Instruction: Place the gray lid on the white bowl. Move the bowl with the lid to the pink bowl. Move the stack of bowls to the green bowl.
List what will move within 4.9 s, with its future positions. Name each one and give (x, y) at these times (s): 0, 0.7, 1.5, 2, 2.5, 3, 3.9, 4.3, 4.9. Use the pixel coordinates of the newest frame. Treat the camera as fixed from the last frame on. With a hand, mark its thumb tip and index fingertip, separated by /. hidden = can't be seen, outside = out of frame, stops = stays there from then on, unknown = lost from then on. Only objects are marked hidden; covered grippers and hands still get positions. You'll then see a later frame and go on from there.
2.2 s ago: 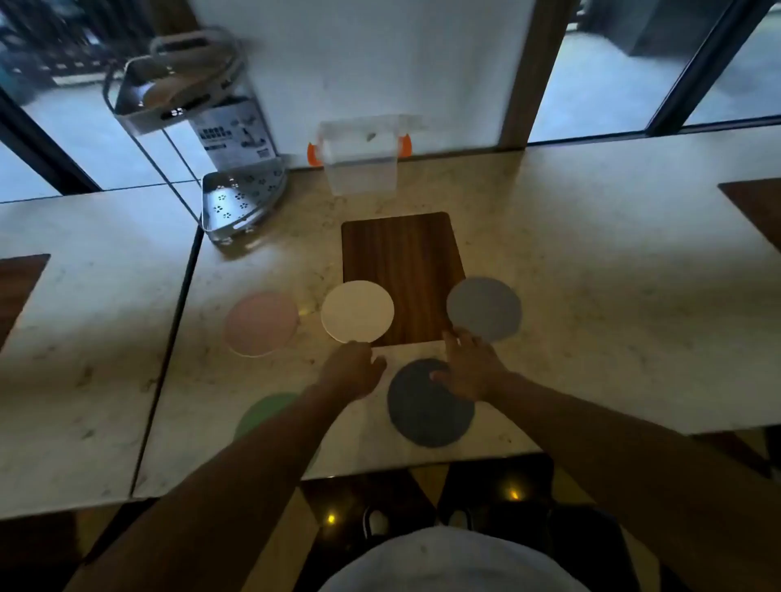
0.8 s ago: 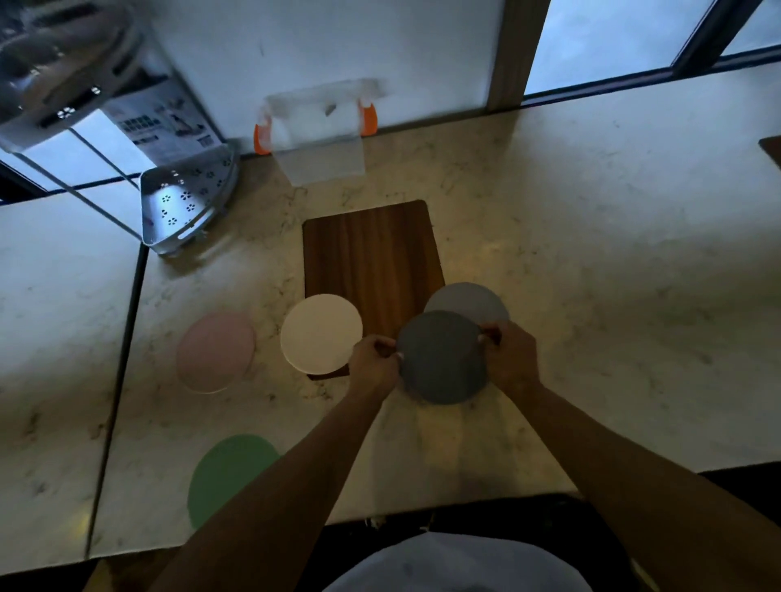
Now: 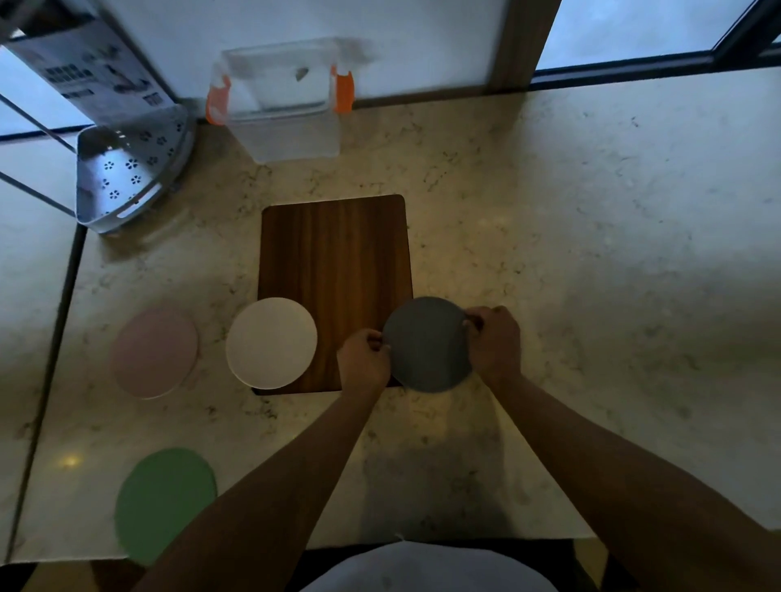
dark gray round mat: (428, 344) (429, 345) (273, 344) (260, 341) (261, 343) (233, 338) (141, 353) (138, 354) (129, 411)
left hand: (385, 344)/(379, 336) (385, 348)/(379, 339) (226, 352)/(232, 335) (221, 351)/(233, 339) (221, 349)/(230, 349) (201, 345)/(201, 339) (104, 368)/(114, 357) (105, 369)/(115, 368) (93, 422)/(94, 417)
right hand: (469, 319)/(467, 314) (466, 322)/(471, 313) (310, 312)/(317, 304) (303, 310)/(309, 305) (301, 315)/(307, 310) (268, 308)/(270, 298) (177, 324)/(187, 317) (177, 326)/(182, 333) (171, 382)/(184, 373)

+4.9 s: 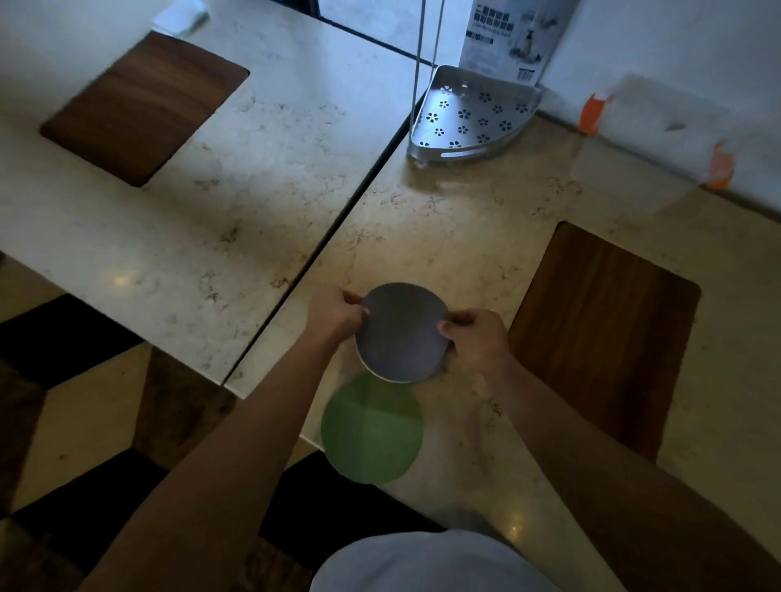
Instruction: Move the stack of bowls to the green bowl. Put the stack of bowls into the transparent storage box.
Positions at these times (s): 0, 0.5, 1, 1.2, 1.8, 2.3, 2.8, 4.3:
dark gray round mat: (402, 332) (372, 426) (372, 431) (374, 430) (374, 431) (387, 419) (484, 337) (676, 112)
left hand: (365, 320)/(366, 317) (332, 414)/(330, 405) (330, 417)/(327, 417) (329, 415)/(323, 417) (337, 416)/(316, 410) (361, 383)/(349, 407) (476, 287)/(460, 307) (626, 91)/(637, 90)
right hand: (437, 328)/(442, 325) (410, 411)/(415, 399) (410, 419)/(416, 430) (409, 418)/(417, 422) (409, 419)/(423, 411) (423, 401)/(428, 415) (527, 335)/(527, 337) (711, 126)/(712, 120)

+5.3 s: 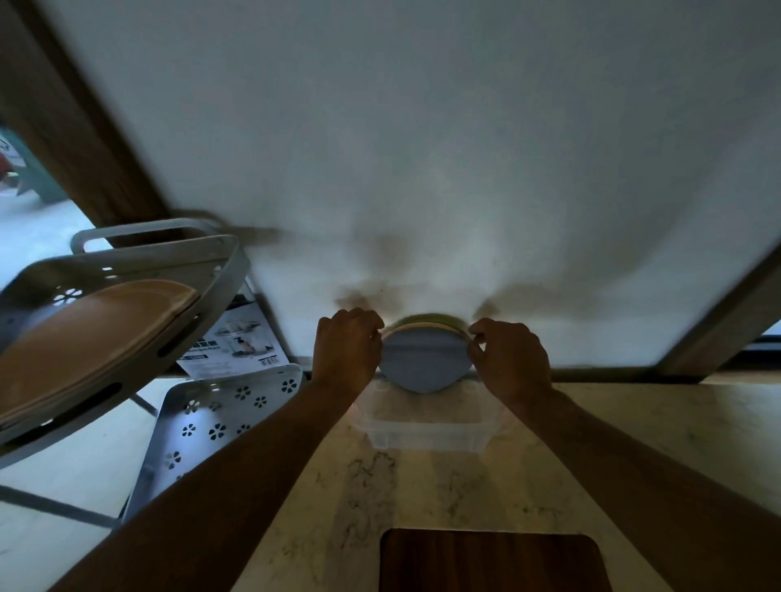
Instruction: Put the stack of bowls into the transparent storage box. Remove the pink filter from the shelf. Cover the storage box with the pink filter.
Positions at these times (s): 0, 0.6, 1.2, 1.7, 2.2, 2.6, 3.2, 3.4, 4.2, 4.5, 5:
dark gray round mat: (425, 359) (418, 391) (418, 391) (418, 391) (418, 391) (418, 391) (418, 391) hidden hidden hidden hidden
pink filter with hanging loop: (92, 342) (92, 342) (107, 332) (87, 330) (129, 319) (367, 347) (420, 347) (428, 362) (426, 360) (425, 361) (432, 356)
left hand: (376, 330)/(381, 327) (213, 411)/(229, 395) (44, 405)/(51, 392) (4, 401)/(10, 392) outside (204, 339)/(223, 344) (350, 324)/(363, 318) (366, 333)/(378, 329) (389, 332)/(392, 317) (397, 346)/(390, 322) (400, 338)/(396, 323)
right hand: (472, 337)/(473, 326) (298, 359)/(318, 390) (143, 324)/(165, 354) (82, 291)/(94, 311) outside (352, 266)/(356, 265) (455, 306)/(451, 307) (456, 321)/(453, 324) (453, 344)/(457, 323) (454, 346)/(458, 327) (459, 340)/(464, 326)

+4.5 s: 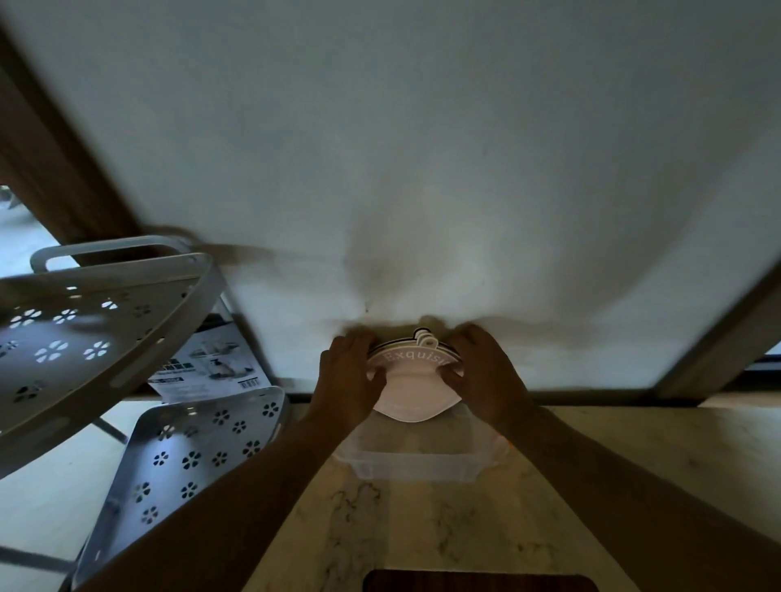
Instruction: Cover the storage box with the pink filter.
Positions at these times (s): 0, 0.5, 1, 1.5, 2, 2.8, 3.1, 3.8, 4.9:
right hand: (443, 369)/(447, 348) (448, 362)/(453, 347) (446, 365)/(450, 353) (452, 366)/(454, 355) (451, 368)/(452, 354) (449, 363)/(446, 341) (446, 363)/(450, 339) (434, 346)/(431, 325) (447, 370)/(443, 346)

